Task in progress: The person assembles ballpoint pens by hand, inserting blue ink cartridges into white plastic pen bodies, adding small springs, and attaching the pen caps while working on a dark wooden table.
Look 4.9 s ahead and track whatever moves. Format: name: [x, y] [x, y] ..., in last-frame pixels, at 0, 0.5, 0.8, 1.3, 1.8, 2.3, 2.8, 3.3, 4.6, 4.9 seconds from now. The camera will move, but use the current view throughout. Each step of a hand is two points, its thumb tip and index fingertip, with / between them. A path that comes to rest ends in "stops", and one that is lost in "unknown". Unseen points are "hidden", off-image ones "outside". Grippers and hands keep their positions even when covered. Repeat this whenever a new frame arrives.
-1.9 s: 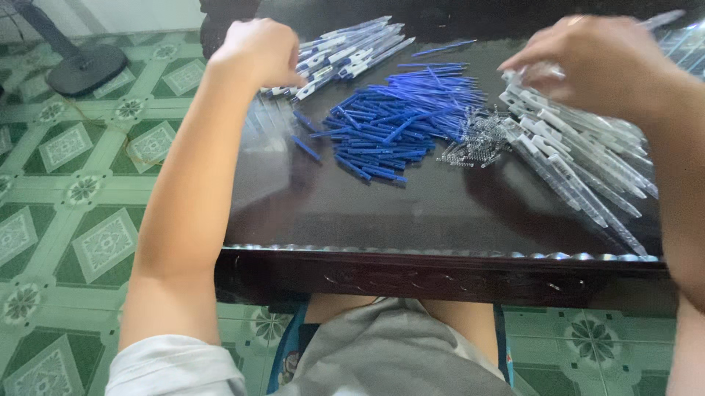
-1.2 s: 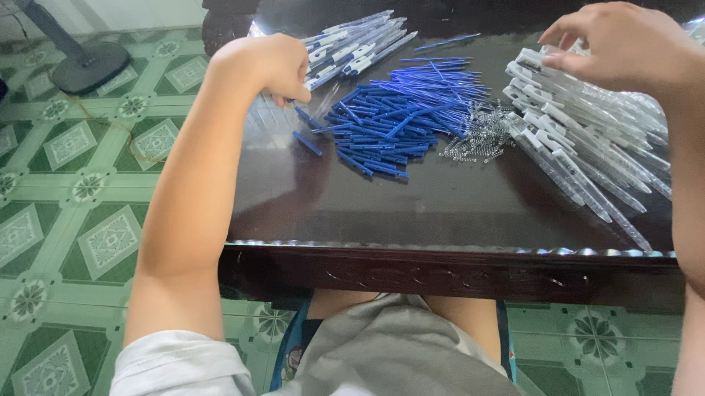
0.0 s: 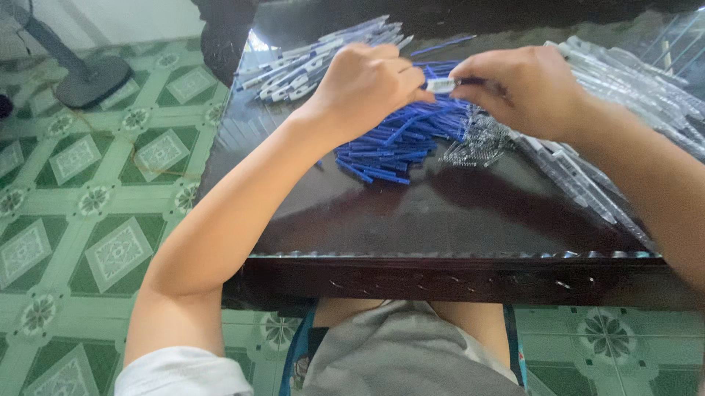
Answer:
clear pen with white clip: [454, 85] [481, 73] [496, 63] [513, 72] [566, 62] [557, 54] [564, 65] hidden hidden hidden
clear pen with white clip: hidden hidden hidden hidden [379, 55] [379, 55] [376, 57] [450, 43] [517, 38] [511, 35]
left hand: [431, 97]/[399, 94] [395, 72]/[381, 103] [381, 115]/[364, 111] [404, 73]/[412, 71] [346, 64]/[334, 50] [362, 72]/[342, 52] [351, 63]/[334, 70] [421, 52]/[406, 52] [390, 74]/[370, 107] [391, 107]/[368, 110]
right hand: [458, 92]/[457, 80] [499, 79]/[452, 65] [501, 67]/[472, 58] [509, 86]/[481, 80] [522, 86]/[499, 91] [521, 56]/[537, 52] [513, 56]/[524, 43] [479, 64]/[467, 7] [538, 45]/[479, 35] [521, 43]/[480, 32]

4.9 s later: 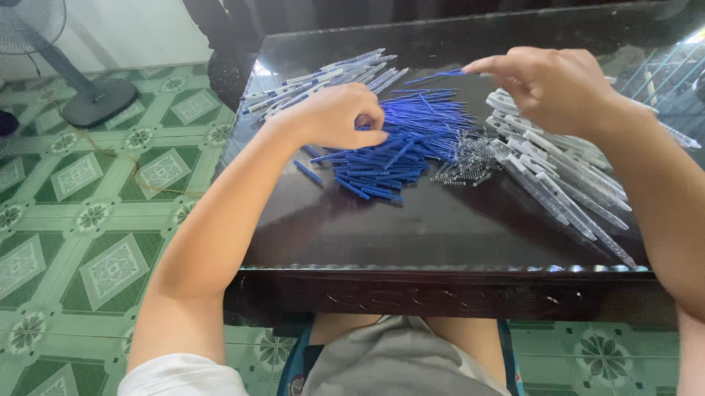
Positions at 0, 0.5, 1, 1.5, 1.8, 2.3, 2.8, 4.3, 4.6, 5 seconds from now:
clear pen with white clip: [496, 74] [496, 103] [550, 86] [541, 79] [544, 84] hidden hidden hidden hidden hidden
clear pen with white clip: hidden hidden [378, 89] [382, 88] [375, 100] [441, 90] [448, 120] [513, 84] [478, 113] [506, 119]
blue ink refill: [452, 74] [410, 94] [418, 91] hidden hidden hidden hidden hidden hidden hidden
blue ink refill: hidden hidden hidden hidden hidden hidden hidden [433, 122] [436, 114] [420, 83]
left hand: [389, 134]/[367, 137] [396, 102]/[402, 101] [347, 95]/[334, 89] [362, 109]/[339, 99] [353, 111]/[326, 119] [406, 86]/[407, 86] [417, 109]/[405, 120] [442, 141]/[425, 134] [428, 119]/[416, 123] [398, 97]/[408, 73]
right hand: [505, 81]/[468, 70] [490, 109]/[472, 107] [503, 107]/[493, 104] [516, 83]/[523, 77] [507, 85]/[518, 79] [458, 101]/[451, 51] [447, 124]/[445, 116] [466, 109]/[439, 119] [472, 117]/[442, 109] [500, 128]/[473, 120]

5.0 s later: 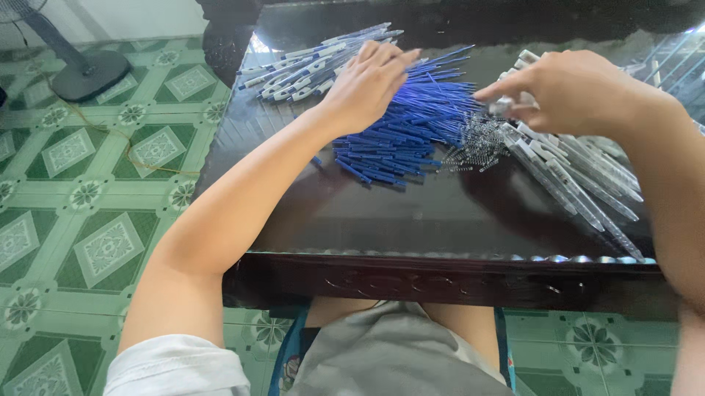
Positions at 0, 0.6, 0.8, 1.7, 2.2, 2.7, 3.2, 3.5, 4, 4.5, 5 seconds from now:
clear pen with white clip: [518, 103] [544, 74] [558, 81] hidden hidden hidden hidden hidden hidden hidden hidden
clear pen with white clip: [379, 67] [384, 77] [382, 77] [452, 104] [460, 97] [502, 87] [516, 69] [509, 84] [546, 69] [571, 69] hidden
left hand: [404, 77]/[415, 51] [368, 88]/[360, 85] [365, 85]/[351, 90] [434, 97]/[429, 95] [431, 99]/[405, 110] [396, 117]/[391, 104] [455, 117]/[437, 127] [407, 85]/[406, 85] [342, 62]/[329, 44] [356, 85]/[340, 76] [346, 88]/[337, 70]
right hand: [511, 113]/[483, 104] [523, 81]/[522, 69] [519, 81]/[529, 63] [456, 106]/[449, 107] [456, 110]/[432, 90] [487, 93]/[469, 84] [470, 101]/[445, 105] [501, 92]/[482, 91] [526, 70]/[513, 64] [546, 59]/[561, 40] [542, 36]/[555, 29]

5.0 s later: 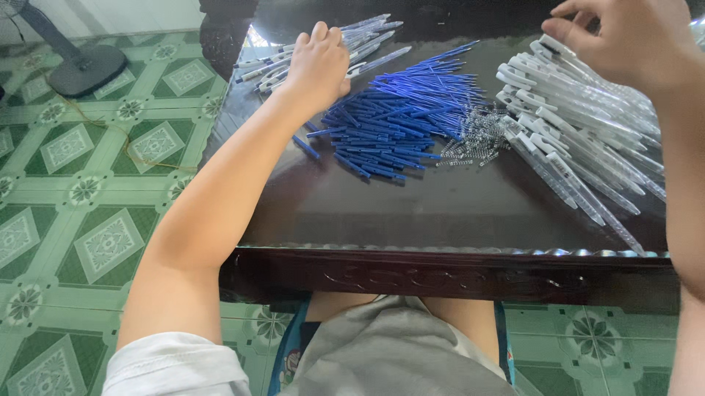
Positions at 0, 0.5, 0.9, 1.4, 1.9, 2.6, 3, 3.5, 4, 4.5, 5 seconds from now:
clear pen with white clip: [372, 65] [450, 48] [459, 79] [460, 90] [466, 77] [469, 97] [525, 85] [549, 90] [584, 35] [592, 60] hidden
clear pen with white clip: hidden hidden hidden hidden hidden hidden hidden hidden [351, 62] [348, 64] [453, 46]
left hand: [345, 81]/[335, 62] [413, 45]/[414, 38] [438, 85]/[421, 70] [439, 89]/[406, 88] [425, 74]/[403, 99] [444, 87]/[433, 81] [399, 69]/[403, 69] [365, 54]/[364, 32] [343, 81]/[321, 64] [331, 86]/[319, 73] [408, 44]/[419, 42]
right hand: [546, 26]/[559, 18] [486, 58]/[478, 8] [469, 83]/[467, 84] [464, 96]/[480, 108] [486, 82]/[446, 72] [466, 101]/[450, 113] [518, 92]/[486, 93] [533, 109]/[508, 102] [568, 47]/[570, 31] [560, 51]/[569, 44] [499, 52]/[499, 2]

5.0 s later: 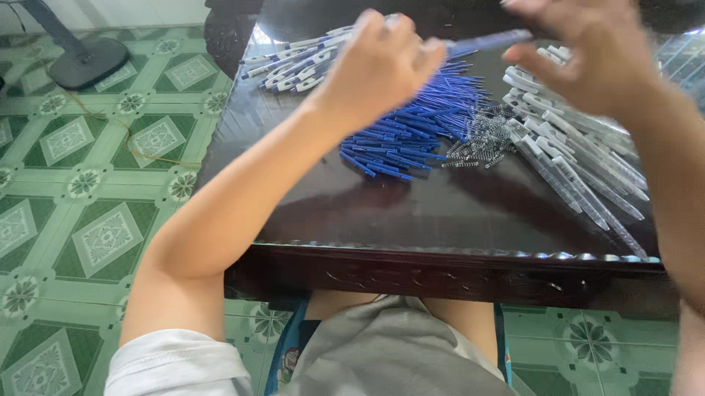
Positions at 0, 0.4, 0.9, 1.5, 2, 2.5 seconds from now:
clear pen with white clip: [463, 46] [474, 81] [464, 99] [507, 71] [510, 78] [570, 69]
blue ink refill: hidden hidden hidden hidden [453, 79] [390, 64]
left hand: [418, 44]/[429, 41] [439, 71]/[439, 72] [447, 105]/[426, 104] [394, 105]/[388, 101] [436, 79]/[427, 77] [358, 66]/[355, 47]
right hand: [509, 53]/[510, 3] [483, 78]/[520, 97] [473, 99]/[463, 94] [504, 73]/[481, 69] [496, 86]/[476, 81] [524, 99]/[493, 91]

